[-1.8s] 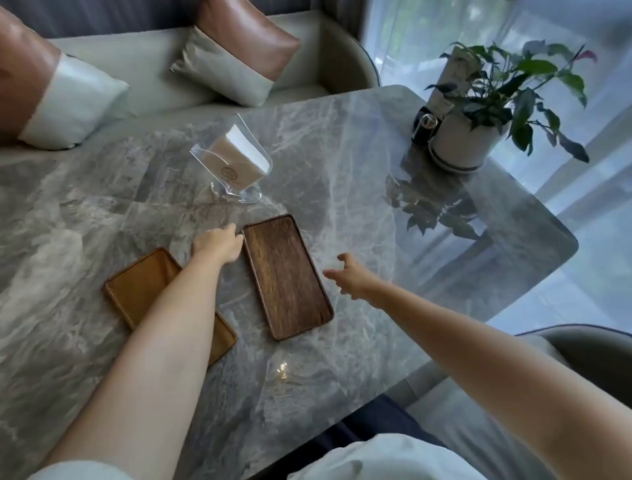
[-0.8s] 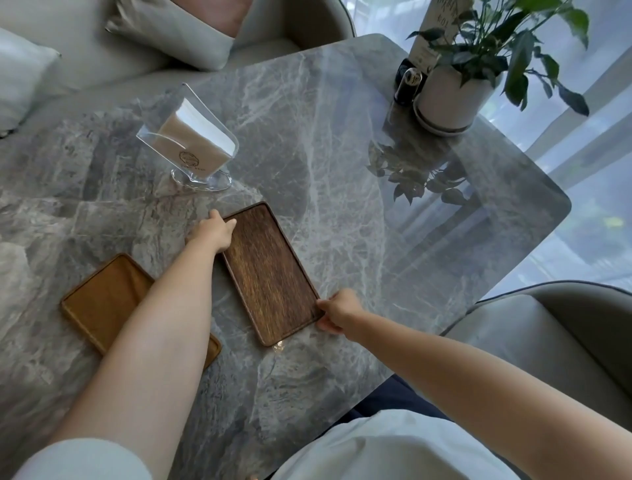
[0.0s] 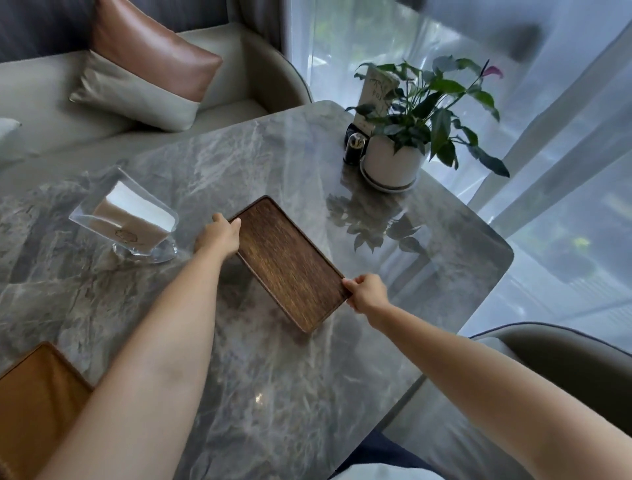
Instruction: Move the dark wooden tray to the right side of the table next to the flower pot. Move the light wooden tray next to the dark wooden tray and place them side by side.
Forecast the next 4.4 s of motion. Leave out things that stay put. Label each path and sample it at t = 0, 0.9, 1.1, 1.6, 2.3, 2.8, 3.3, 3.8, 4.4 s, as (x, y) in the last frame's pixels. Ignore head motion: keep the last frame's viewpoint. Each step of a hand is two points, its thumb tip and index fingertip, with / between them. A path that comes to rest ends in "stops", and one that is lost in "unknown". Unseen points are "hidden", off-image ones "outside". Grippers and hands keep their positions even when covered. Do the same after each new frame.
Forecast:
dark wooden tray: (288, 263) (354, 201) (354, 199) stops
light wooden tray: (44, 421) (44, 421) (44, 421) (44, 421) (44, 421) (44, 421) (44, 421) (44, 421) (55, 442)
left hand: (235, 219)/(214, 224) (313, 170)/(296, 178) (314, 168)/(296, 175) (320, 172)/(300, 175) (283, 169)/(269, 141) (91, 211)/(45, 171) outside outside outside
right hand: (344, 279)/(350, 292) (396, 211)/(402, 216) (394, 209)/(400, 214) (398, 207)/(403, 212) (351, 171)/(364, 150) (177, 195)/(188, 141) (22, 369)/(26, 296) (93, 440)/(117, 392) (141, 441)/(138, 455)

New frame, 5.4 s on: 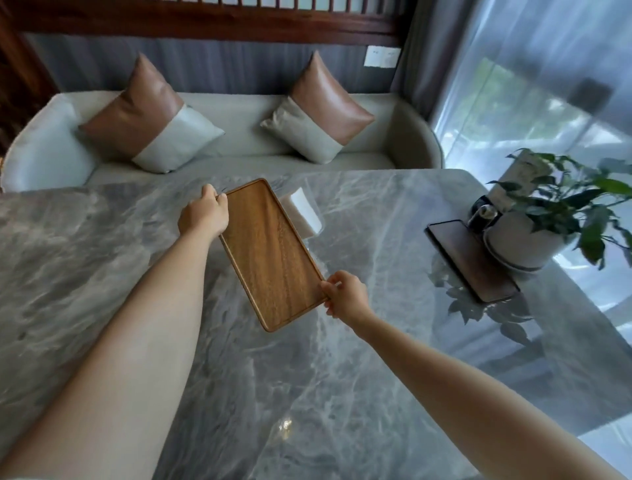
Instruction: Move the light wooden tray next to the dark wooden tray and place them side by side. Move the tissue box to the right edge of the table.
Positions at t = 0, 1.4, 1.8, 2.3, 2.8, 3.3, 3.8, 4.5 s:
light wooden tray: (270, 254) (433, 267) stops
left hand: (216, 192)/(209, 201) (399, 226)/(384, 226) (399, 229)/(383, 227) (402, 235)/(387, 227) (405, 214)/(403, 189) (316, 196)/(301, 146) (271, 226)/(265, 170) (281, 228)/(278, 199)
right hand: (322, 282)/(326, 290) (474, 288)/(480, 295) (473, 288)/(475, 294) (479, 290)/(479, 291) (463, 238)/(483, 223) (362, 202)/(390, 164) (300, 229)/(324, 189) (305, 229)/(319, 200)

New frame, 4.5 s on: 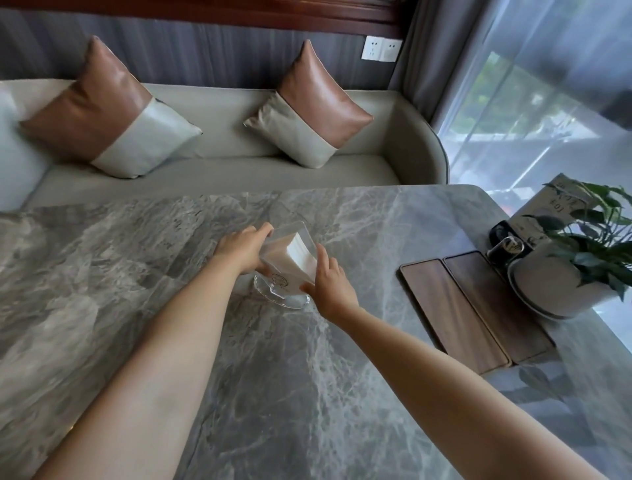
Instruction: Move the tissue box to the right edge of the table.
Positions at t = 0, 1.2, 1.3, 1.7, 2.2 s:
clear acrylic tissue holder with napkins: (287, 263) outside outside outside outside
left hand: (271, 276)/(266, 236) outside outside outside outside
right hand: (302, 281)/(320, 240) outside outside outside outside

